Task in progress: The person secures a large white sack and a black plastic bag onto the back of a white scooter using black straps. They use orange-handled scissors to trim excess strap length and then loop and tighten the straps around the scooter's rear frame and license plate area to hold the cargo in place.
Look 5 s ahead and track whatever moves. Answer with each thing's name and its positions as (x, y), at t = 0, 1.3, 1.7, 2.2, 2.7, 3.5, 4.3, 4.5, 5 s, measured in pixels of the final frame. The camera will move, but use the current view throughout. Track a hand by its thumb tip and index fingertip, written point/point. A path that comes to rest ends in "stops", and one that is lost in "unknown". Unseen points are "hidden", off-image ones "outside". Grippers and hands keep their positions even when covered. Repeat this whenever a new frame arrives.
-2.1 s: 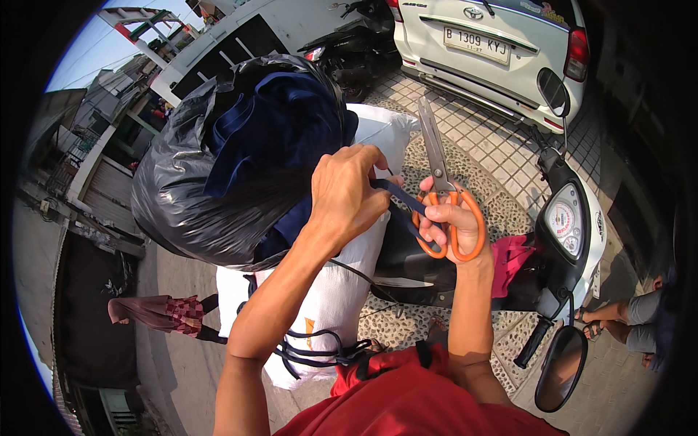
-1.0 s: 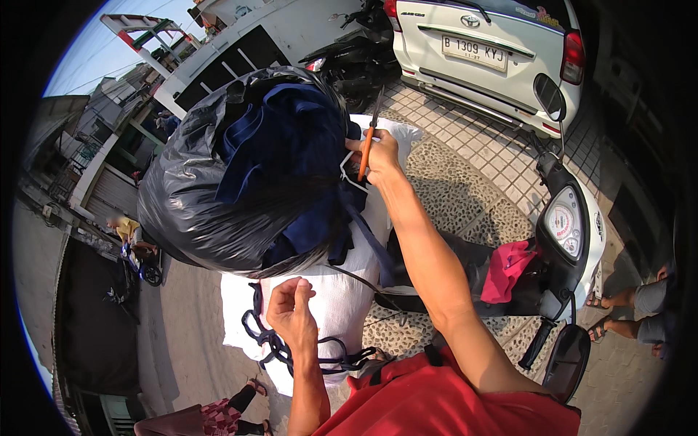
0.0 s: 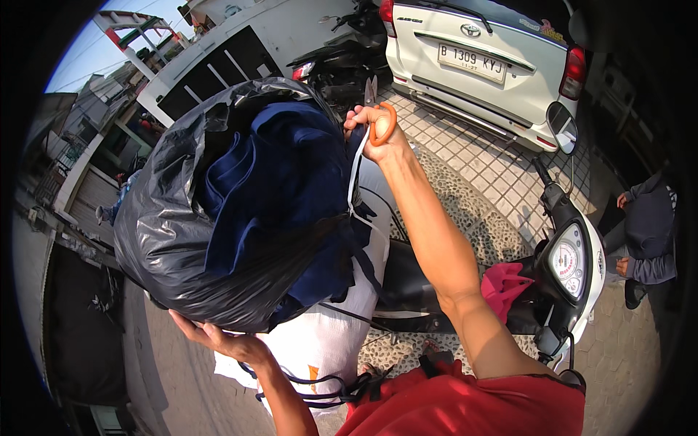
orange-handled scissors: (376, 111) (406, 42) (431, 34) (439, 15) outside (419, 374) hidden hidden hidden
knotted navy fabric strap: (354, 163) (374, 74) (389, 72) (407, 53) (421, 85) hidden hidden hidden hidden
left hand: (206, 327)/(173, 309) (389, 147)/(352, 125) (398, 128)/(377, 124) (421, 136)/(413, 148) (451, 3)/(463, 11) (399, 400)/(399, 397) outside/(524, 435) outside outside
right hand: (354, 117)/(357, 106) (388, 37)/(382, 30) (404, 20)/(391, 13) (408, 5)/(409, 1) outside (416, 378)/(428, 365) unknown

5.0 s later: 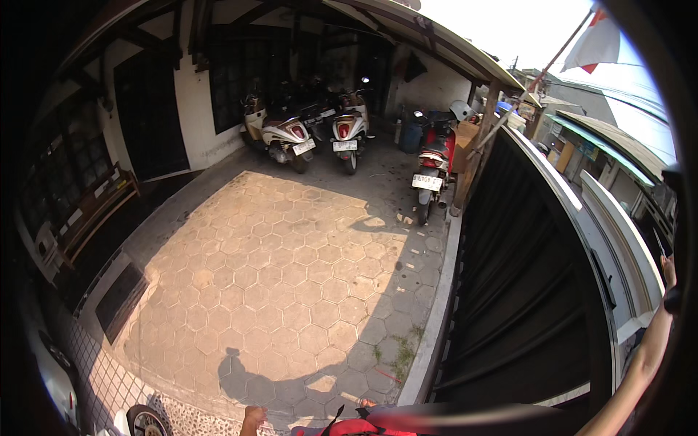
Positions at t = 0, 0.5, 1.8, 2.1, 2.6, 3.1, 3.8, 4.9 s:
left hand: (267, 407)/(266, 409) outside unknown
right hand: (642, 243)/(644, 241) (319, 346)/(310, 332) unknown

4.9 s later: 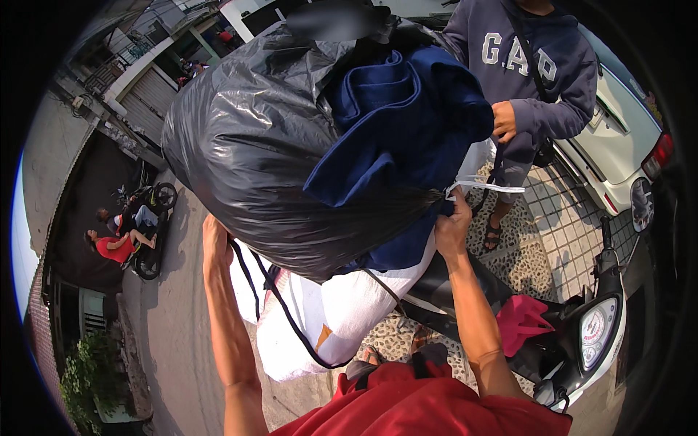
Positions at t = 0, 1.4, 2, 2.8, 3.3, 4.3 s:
long dark navy fabric strap: (286, 311) (225, 345) (275, 333) (243, 363) (358, 397) (402, 358)
stuffed black plastic bag: (316, 147) (315, 131) stops
left hand: (217, 202)/(228, 210) (202, 354)/(198, 347) (222, 342)/(220, 343) (154, 325)/(156, 317) (345, 419)/(361, 363) (363, 373)/(371, 333)
right hand: (434, 215)/(436, 190) (606, 267)/(604, 226) (289, 345)/(234, 258) (372, 409)/(374, 377) (381, 393)/(379, 378) (441, 373)/(443, 358)

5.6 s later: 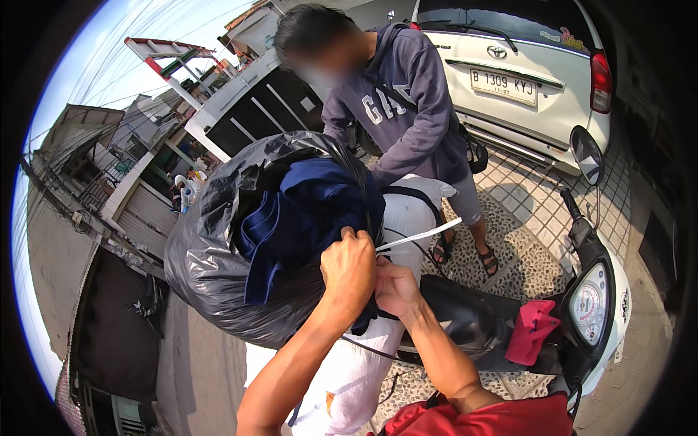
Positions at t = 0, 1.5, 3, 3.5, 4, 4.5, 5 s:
long dark navy fabric strap: (365, 311) (347, 318) (119, 415) outside (188, 405) (181, 334) (218, 289)
left hand: (361, 255)/(356, 247) (353, 271)/(354, 254) outside/(110, 433) unknown
right hand: (377, 266)/(371, 259) (430, 269)/(435, 259) (152, 402)/(131, 399) outside (281, 408)/(283, 402) (184, 356)/(186, 347) (230, 311)/(232, 306)

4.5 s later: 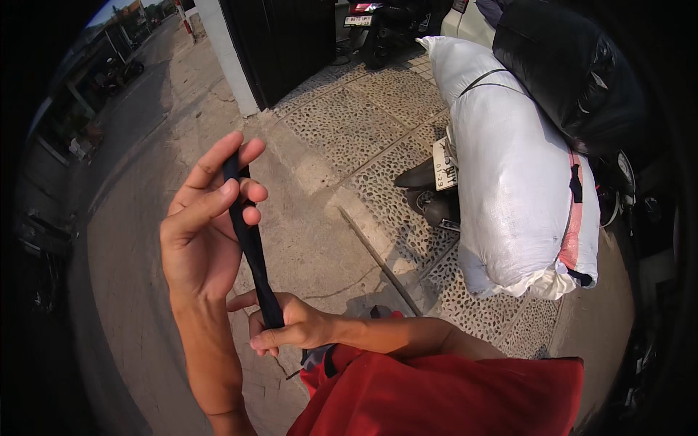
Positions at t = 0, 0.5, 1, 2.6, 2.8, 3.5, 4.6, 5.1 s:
long dark navy fabric strap: (251, 245) (250, 151) (286, 132) (268, 54) (264, 64) (360, 107) (431, 138) (423, 140)
left hand: (226, 183)/(233, 142) (81, 139)/(82, 134) (127, 123)/(129, 121) (284, 23)/(295, 31) (301, 26)/(316, 33) (380, 102)/(375, 114) (437, 137)/(437, 145) (454, 141)/(456, 141)
right hand: (262, 345)/(237, 311) (384, 157)/(380, 147) (423, 122)/(422, 120) (352, 27)/(359, 25) (324, 41)/(333, 36) (392, 98)/(395, 102) (438, 139)/(442, 145) (455, 146)/(460, 147)

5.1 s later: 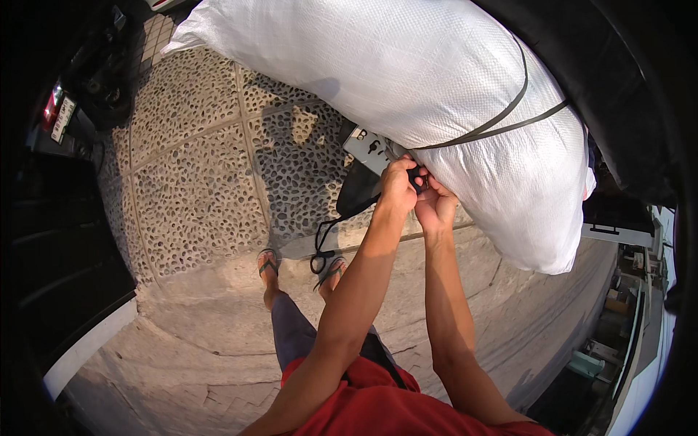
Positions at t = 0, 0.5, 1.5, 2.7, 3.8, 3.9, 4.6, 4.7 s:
long dark navy fabric strap: (376, 198) (370, 202) (357, 165) (404, 187) (382, 189) stops
left hand: (414, 163)/(413, 157) (418, 156)/(417, 155) (362, 166)/(366, 159) (397, 195)/(399, 185) (415, 149)/(424, 146) (417, 154)/(427, 152) (408, 146)/(408, 132) (408, 145)/(409, 137)
right hand: (430, 177)/(430, 166) (429, 197)/(437, 182) (449, 180)/(456, 143) (408, 199)/(416, 192) (431, 180)/(443, 159) (428, 173)/(439, 161) (427, 169)/(433, 165) (430, 171)/(434, 167)

